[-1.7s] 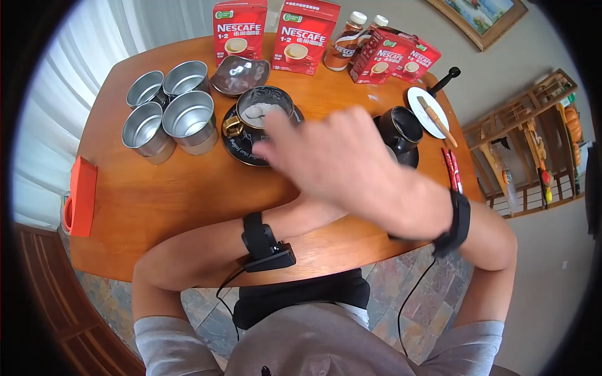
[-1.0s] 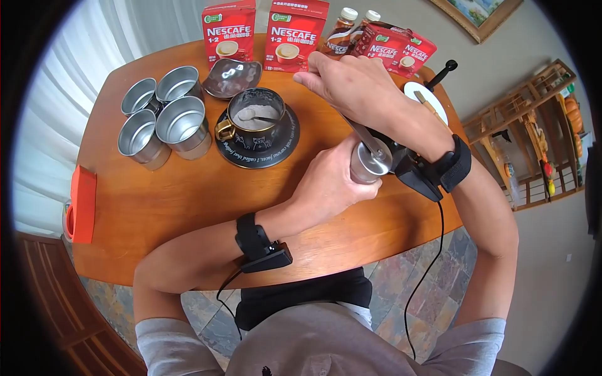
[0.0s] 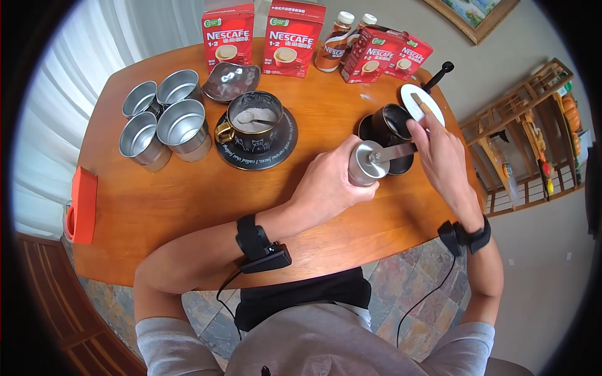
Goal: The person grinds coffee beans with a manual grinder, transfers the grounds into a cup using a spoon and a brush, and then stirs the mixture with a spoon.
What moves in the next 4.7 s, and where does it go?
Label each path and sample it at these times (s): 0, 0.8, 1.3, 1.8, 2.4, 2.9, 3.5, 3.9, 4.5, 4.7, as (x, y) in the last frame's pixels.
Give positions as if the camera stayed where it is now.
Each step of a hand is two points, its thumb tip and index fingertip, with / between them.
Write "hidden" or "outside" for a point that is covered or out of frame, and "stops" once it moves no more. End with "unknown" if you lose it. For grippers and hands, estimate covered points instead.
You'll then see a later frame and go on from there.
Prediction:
steel manual coffee grinder body: (365, 166) (363, 163) (364, 166) (366, 169) (356, 160) (355, 160) (350, 158) (347, 157) stops
metal grinder crank handle: (397, 151) (358, 171) (363, 134) (365, 133) (391, 167) (388, 178) (401, 144) (461, 165) (434, 178) (434, 178)
round steel grinder lid: (372, 159) (369, 158) (371, 160) (373, 163) (362, 151) (359, 152) (353, 150) (349, 150) (346, 153) (346, 155)
left hand: (376, 186)/(367, 156) (370, 180)/(367, 162) (373, 186)/(365, 152) (376, 188)/(367, 157) (370, 179)/(361, 152) stops
right hand: (410, 125)/(421, 132) (283, 216)/(317, 208) (316, 76)/(338, 74) (331, 77)/(351, 81) (408, 171)/(423, 174) (386, 199)/(411, 185) (414, 174)/(413, 182) (457, 180)/(455, 189) (435, 191)/(442, 193) (438, 192)/(445, 193)

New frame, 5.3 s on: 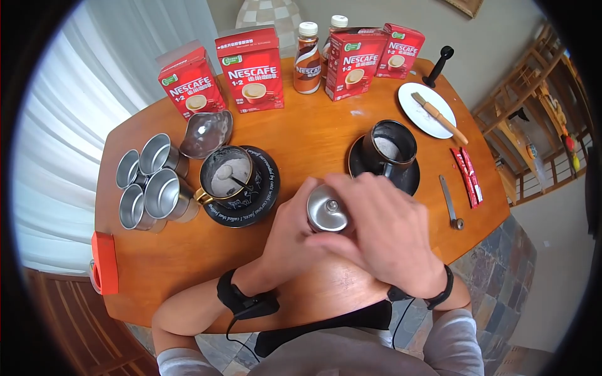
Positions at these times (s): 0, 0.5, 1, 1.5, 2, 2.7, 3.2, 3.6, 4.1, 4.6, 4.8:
round steel grinder lid: (328, 209) (330, 207) (330, 208) (336, 206) (358, 197) (454, 208) (432, 207) stops
left hand: (354, 230)/(335, 195) (351, 226)/(332, 189) (354, 230)/(340, 184) (353, 230)/(341, 181) (350, 228)/(337, 191) stops
right hand: (314, 237)/(339, 185) (294, 223)/(328, 191) (310, 228)/(327, 194) (319, 239)/(325, 192) (338, 228)/(339, 174) (436, 208)/(460, 200) (421, 217)/(440, 195) (419, 208)/(435, 188) (420, 181)/(429, 178) (415, 154)/(414, 146) (412, 153)/(410, 147)

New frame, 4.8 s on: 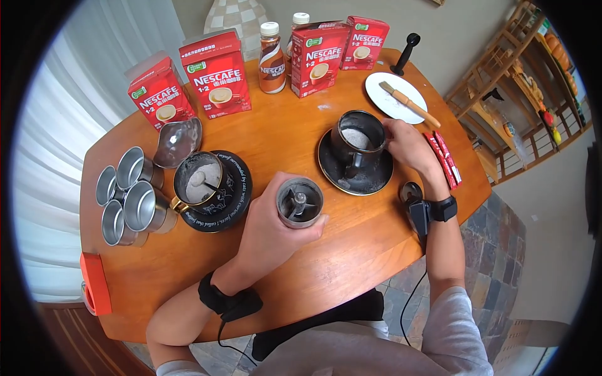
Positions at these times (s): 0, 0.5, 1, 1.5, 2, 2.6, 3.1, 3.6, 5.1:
steel manual coffee grinder body: (300, 203) (295, 206) (294, 207) (295, 207) (295, 207) (302, 209) (316, 172) (336, 155) (330, 131)
plain black cup: (358, 140) (348, 153) (349, 154) (346, 154) (347, 159) (351, 168) stops
black gold-rimmed saucer: (356, 161) (346, 174) (342, 179) stops
left hand: (324, 218)/(307, 189) (324, 219)/(309, 188) (325, 222)/(307, 186) (326, 221)/(308, 185) (326, 222)/(307, 184) (332, 225)/(317, 193) (335, 191)/(320, 156) (318, 164)/(329, 141) (338, 128)/(337, 116)
right hand: (383, 141)/(381, 136) (370, 150)/(369, 145) (361, 127)/(361, 133) (360, 138)/(362, 136) (359, 136)/(361, 138) (356, 130)/(362, 139) (365, 122)/(369, 139) (378, 112)/(379, 134) (378, 127)/(371, 132)

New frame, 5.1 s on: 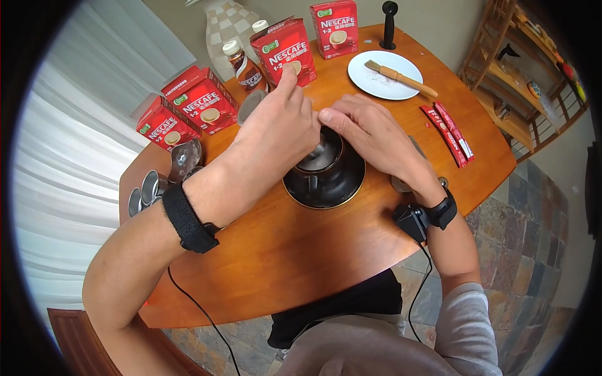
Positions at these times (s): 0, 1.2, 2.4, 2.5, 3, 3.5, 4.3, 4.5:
steel manual coffee grinder body: (287, 130) (305, 153) hidden hidden (292, 123) (298, 123) (306, 126) (306, 127)
left hand: (293, 126)/(293, 114) (283, 122)/(285, 117) (288, 127)/(287, 116) (287, 125)/(287, 115) (298, 143)/(273, 89) (322, 132)/(309, 108) (328, 144)/(312, 112) (329, 145)/(311, 112)
right hand: (324, 116)/(330, 121) (326, 151)/(338, 151) (300, 169)/(309, 129) (300, 168)/(308, 131) (301, 168)/(305, 126) (317, 148)/(318, 93) (298, 177)/(282, 67) (291, 179)/(280, 65)

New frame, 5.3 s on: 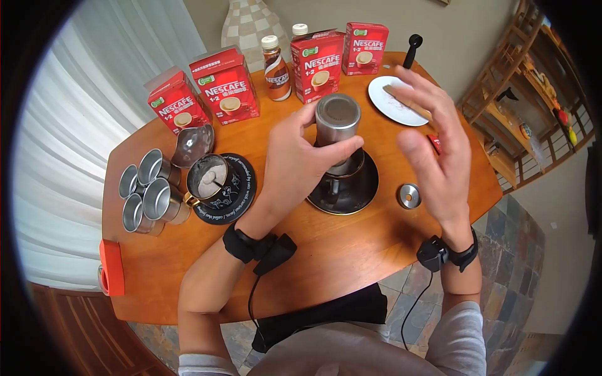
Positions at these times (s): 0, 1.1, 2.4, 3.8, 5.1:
steel manual coffee grinder body: (337, 130) (332, 126) (312, 119) (286, 191) (285, 194)
left hand: (359, 141)/(343, 112) (354, 131)/(337, 107) (284, 87)/(306, 97) (309, 213)/(295, 182) (309, 217)/(294, 189)
right hand: (376, 146)/(388, 108) (355, 165)/(367, 168) (321, 160)/(344, 104) (356, 125)/(364, 127) (364, 135)/(369, 137)

